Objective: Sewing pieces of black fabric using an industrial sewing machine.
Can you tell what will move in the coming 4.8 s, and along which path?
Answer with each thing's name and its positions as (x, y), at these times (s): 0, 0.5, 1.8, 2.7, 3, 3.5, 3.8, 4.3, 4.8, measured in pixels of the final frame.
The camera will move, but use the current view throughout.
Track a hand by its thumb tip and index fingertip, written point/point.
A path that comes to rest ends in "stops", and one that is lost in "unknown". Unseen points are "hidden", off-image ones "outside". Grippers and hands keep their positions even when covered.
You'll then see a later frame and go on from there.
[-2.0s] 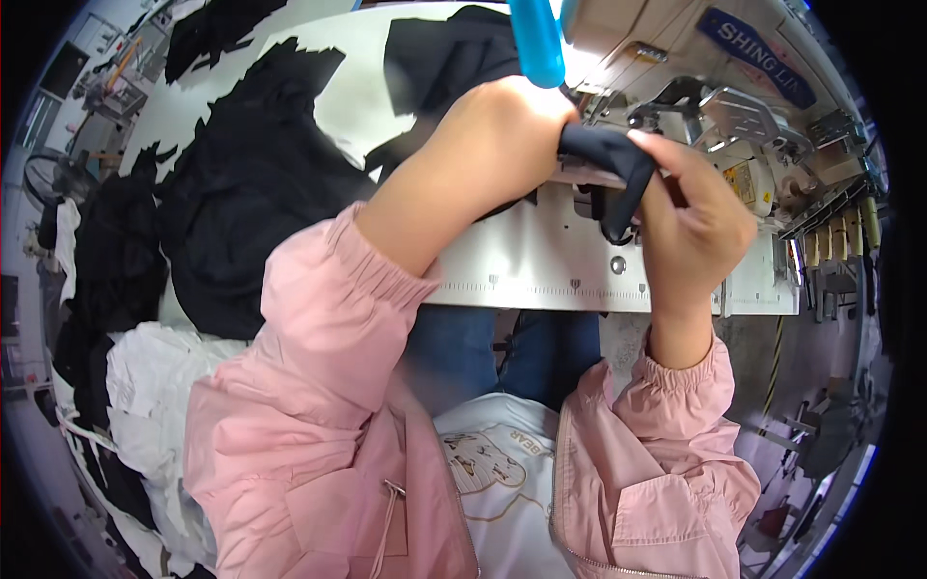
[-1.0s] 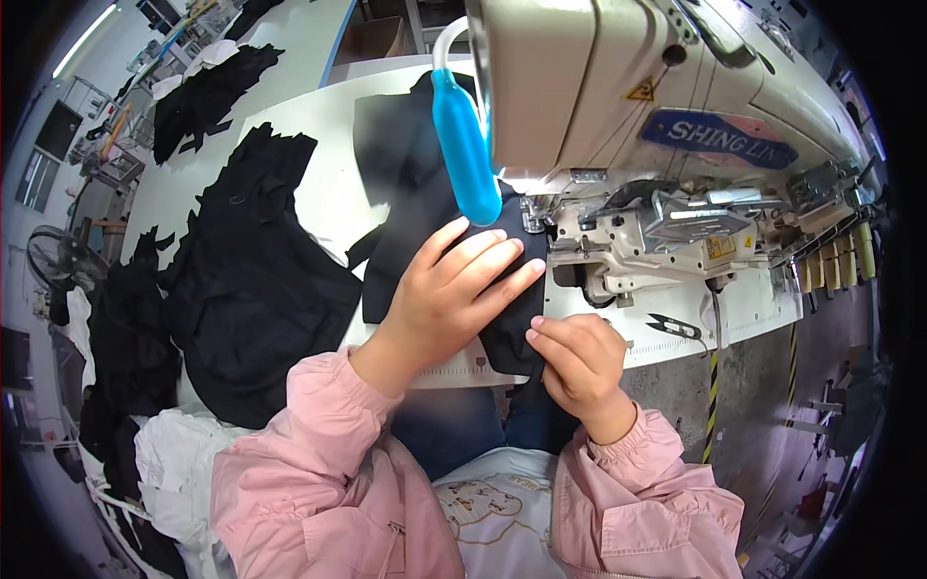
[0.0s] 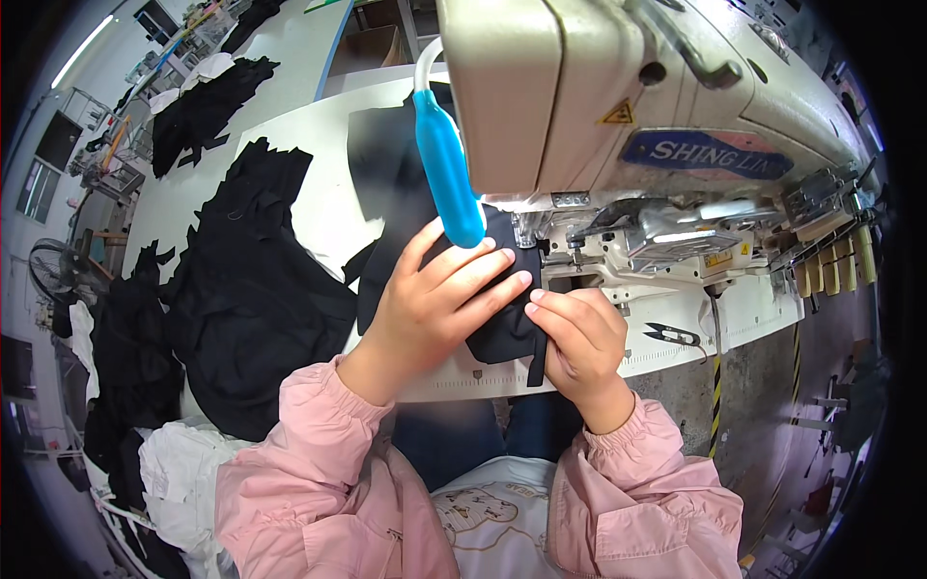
black fabric piece: (463, 268) (436, 249) (407, 240) (403, 235) (402, 235) stops
left hand: (489, 297)/(521, 279) (492, 308)/(513, 287) (489, 283)/(507, 269) (498, 290)/(512, 282) (495, 291)/(512, 279) (490, 280)/(510, 265) (486, 276)/(505, 259) (481, 273)/(505, 254) (494, 273)/(510, 235)
right hand: (542, 318)/(534, 304) (543, 302)/(536, 288) (548, 284)/(531, 269) (543, 300)/(535, 291) (548, 294)/(535, 290) (546, 287)/(536, 280) (545, 287)/(534, 278) (544, 287)/(536, 274) (542, 280)/(535, 263)

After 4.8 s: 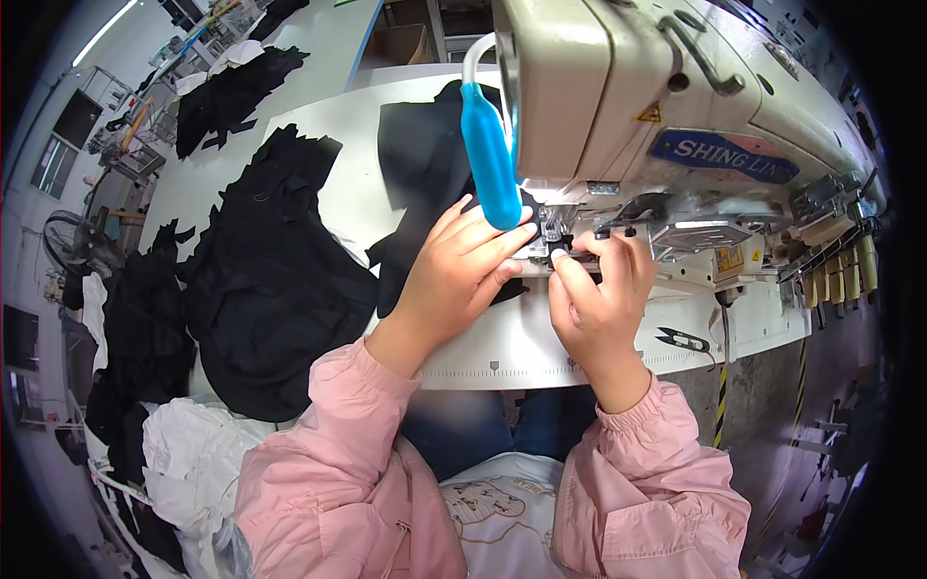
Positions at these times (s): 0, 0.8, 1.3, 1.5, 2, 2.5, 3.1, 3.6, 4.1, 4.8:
black fabric piece: (426, 217) (437, 250) stops
black fabric piece: hidden (266, 282) (253, 289) (266, 329) (450, 445) (486, 435) (500, 416) (512, 387) (524, 388) (521, 382)
left hand: (516, 265)/(533, 230) (297, 296)/(293, 287) (309, 298)/(307, 296) (368, 361)/(370, 357) (386, 490)/(385, 456) (464, 418)/(472, 380) (518, 360)/(526, 339) (509, 293)/(493, 331) (533, 320)/(530, 305) (540, 297)/(540, 258)
right hand: (561, 275)/(556, 258) (510, 394)/(494, 383) (464, 415)/(449, 407) (416, 404)/(400, 349) (630, 529)/(621, 510) (491, 431)/(493, 402) (505, 396)/(512, 352) (523, 348)/(544, 320) (523, 335)/(547, 327) (531, 313)/(533, 305)

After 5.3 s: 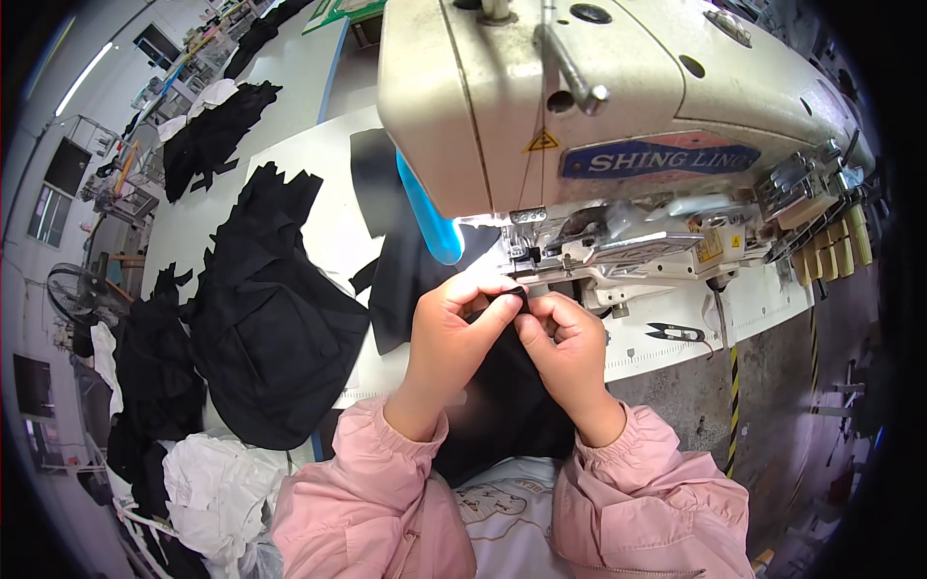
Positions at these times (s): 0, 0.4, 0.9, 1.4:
left hand: (510, 302)/(513, 290) (499, 290)/(490, 268) (539, 324)/(519, 274) (547, 324)/(516, 271)
right hand: (514, 319)/(515, 311) (518, 301)/(513, 308) (518, 295)/(508, 306) (521, 288)/(514, 295)

